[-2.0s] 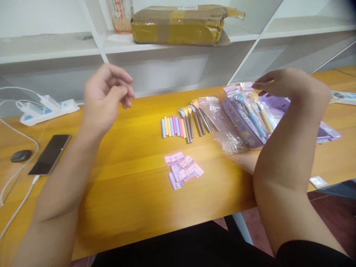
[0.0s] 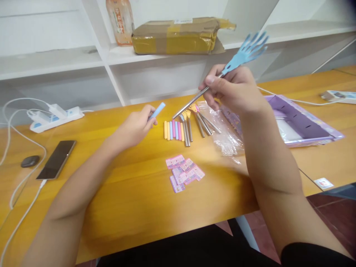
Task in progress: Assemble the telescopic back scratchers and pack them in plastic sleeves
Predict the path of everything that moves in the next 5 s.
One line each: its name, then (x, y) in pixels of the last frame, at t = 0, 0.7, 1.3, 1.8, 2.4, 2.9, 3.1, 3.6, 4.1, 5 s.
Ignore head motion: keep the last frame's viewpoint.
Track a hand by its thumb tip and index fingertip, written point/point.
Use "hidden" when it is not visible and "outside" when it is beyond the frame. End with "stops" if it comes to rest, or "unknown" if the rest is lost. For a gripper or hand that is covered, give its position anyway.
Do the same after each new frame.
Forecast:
light blue handle grip: (156, 113) (159, 111) (157, 111) (155, 109) (156, 110) (160, 115) (159, 115) (159, 116) (161, 118) (163, 121)
telescopic metal rod with blue claw: (220, 76) (246, 60) (229, 69) (225, 74) (230, 76) hidden (206, 93) (200, 99) (195, 103) (190, 110)
left hand: (153, 120)/(155, 118) (156, 116)/(160, 114) (153, 115)/(157, 116) (154, 112)/(157, 111) (155, 112)/(159, 113) (159, 118)/(162, 125) (159, 117)/(162, 125) (160, 119)/(157, 127) (163, 120)/(158, 131) (167, 122)/(156, 135)
right hand: (202, 79)/(206, 89) (224, 61)/(221, 75) (219, 65)/(210, 82) (241, 43)/(229, 75) (254, 40)/(236, 75) (237, 52)/(216, 86) (230, 60)/(212, 90) (212, 77)/(200, 97) (204, 82)/(194, 101) (198, 90)/(188, 108)

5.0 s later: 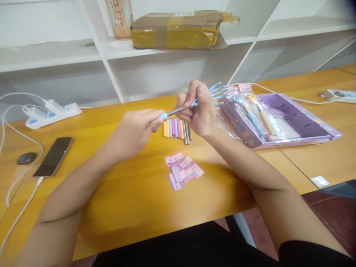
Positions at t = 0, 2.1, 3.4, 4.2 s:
light blue handle grip: (163, 116) (48, 77) (138, 116) (73, 85)
telescopic metal rod with blue claw: (192, 105) (187, 56) (165, 110) (174, 65)
left hand: (166, 119)/(156, 132) (42, 78)/(50, 86) (123, 121)/(126, 129) (69, 88)/(70, 97)
right hand: (199, 85)/(189, 105) (274, 54)/(280, 39) (177, 106)/(178, 114) (241, 58)/(243, 59)

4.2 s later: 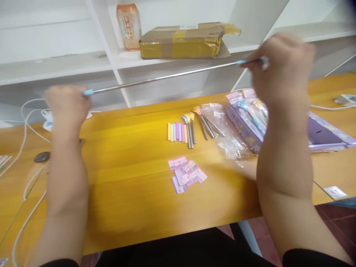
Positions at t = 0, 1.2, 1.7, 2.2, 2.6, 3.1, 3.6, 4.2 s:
light blue handle grip: (88, 93) (72, 95) (148, 124) (146, 120) (103, 94) (81, 102) (94, 106) (153, 123)
telescopic metal rod with blue claw: (178, 74) (179, 74) (170, 122) (167, 118) (166, 85) (165, 89) (172, 91) (164, 121)
left hand: (85, 95)/(85, 104) (77, 101)/(78, 105) (125, 128)/(130, 136) (129, 123)/(130, 130) (96, 100)/(96, 107) (81, 103)/(80, 110) (93, 107)/(93, 111) (145, 126)/(146, 129)
right hand: (243, 67)/(245, 67) (242, 66)/(247, 66) (190, 116)/(188, 126) (183, 114)/(181, 122) (218, 72)/(218, 78) (227, 76)/(230, 80) (233, 77)/(237, 79) (176, 115)/(174, 122)

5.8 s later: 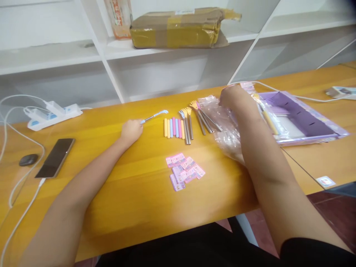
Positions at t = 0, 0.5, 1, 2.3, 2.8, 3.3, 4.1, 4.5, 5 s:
light blue handle grip: (142, 122) (145, 116) (161, 118) (180, 127) (173, 122) hidden hidden hidden hidden
telescopic metal rod with blue claw: (156, 115) (154, 99) (175, 94) (173, 80) (156, 104) (151, 107) (167, 111) (162, 110) (166, 119)
clear plastic sleeve: (222, 122) (246, 69) (142, 49) (151, 120) (140, 121) (125, 114) (128, 133) (129, 140) (129, 139)
left hand: (139, 126)/(141, 127) (149, 121)/(147, 113) (165, 120)/(166, 122) (171, 130)/(165, 135) (138, 92)/(141, 94) (142, 101)/(140, 99) (148, 122)/(145, 124) (153, 126)/(147, 130) (153, 129)/(150, 128)
right hand: (220, 101)/(222, 102) (268, 52)/(255, 62) (198, 54)/(203, 70) (169, 89)/(169, 105) (155, 138)/(164, 134) (162, 117)/(172, 124) (180, 111)/(178, 115) (179, 111)/(174, 114) (180, 117)/(176, 121)

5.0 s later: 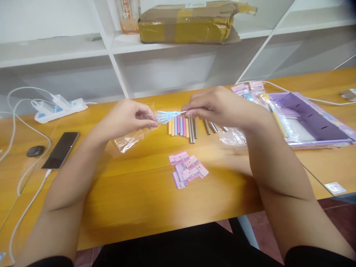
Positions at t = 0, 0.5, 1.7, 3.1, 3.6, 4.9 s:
light blue handle grip: hidden hidden hidden (173, 126) (155, 127) (166, 139)
telescopic metal rod with blue claw: (172, 115) (169, 120) (169, 126) (145, 151) (152, 153) (164, 167)
clear plastic sleeve: (133, 134) (133, 142) (143, 138) (146, 148) (154, 135) (165, 154)
left hand: (158, 126)/(155, 125) (160, 132)/(155, 131) (161, 138)/(165, 125) (173, 121)/(171, 126) (160, 101)/(165, 103) (169, 135)/(167, 116)
right hand: (187, 114)/(182, 118) (185, 117)/(182, 122) (183, 122)/(180, 125) (179, 122)/(186, 116) (169, 124)/(157, 113) (166, 130)/(167, 124)

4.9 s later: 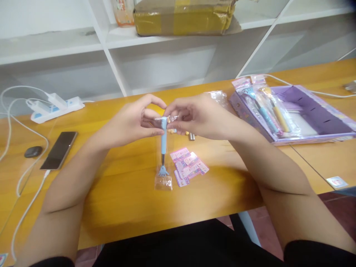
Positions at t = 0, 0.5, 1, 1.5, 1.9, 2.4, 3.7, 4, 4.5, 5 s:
light blue handle grip: (164, 136) (171, 121) (162, 139) (153, 158) (151, 167) (153, 179) (155, 179) (154, 180) (157, 175) (157, 174)
telescopic metal rod with blue claw: (163, 166) (156, 131) (149, 100) (147, 129) (149, 135) (155, 145) (161, 146) (160, 146) (163, 143) (163, 143)
clear plastic sleeve: (164, 152) (149, 121) (149, 106) (149, 132) (148, 145) (153, 157) (157, 157) (157, 157) (158, 152) (159, 153)
pink label card: (182, 153) (182, 153) (182, 153) (182, 153) (182, 154) (183, 145) (171, 109) (168, 113) stops
left hand: (167, 133)/(165, 113) (152, 123)/(154, 126) (151, 108)/(147, 65) (153, 100)/(148, 108) (152, 93)/(151, 109) (160, 103)/(159, 117) (169, 120)/(172, 119) (172, 118)/(170, 119) (171, 123)/(172, 109) unknown
right hand: (163, 128)/(165, 121) (181, 128)/(179, 121) (156, 146)/(161, 145) (174, 163)/(176, 152) (187, 154)/(187, 150) (188, 140)/(187, 143) (179, 111)/(172, 92) (175, 109)/(171, 96) (176, 97)/(173, 85) (169, 115)/(167, 105)

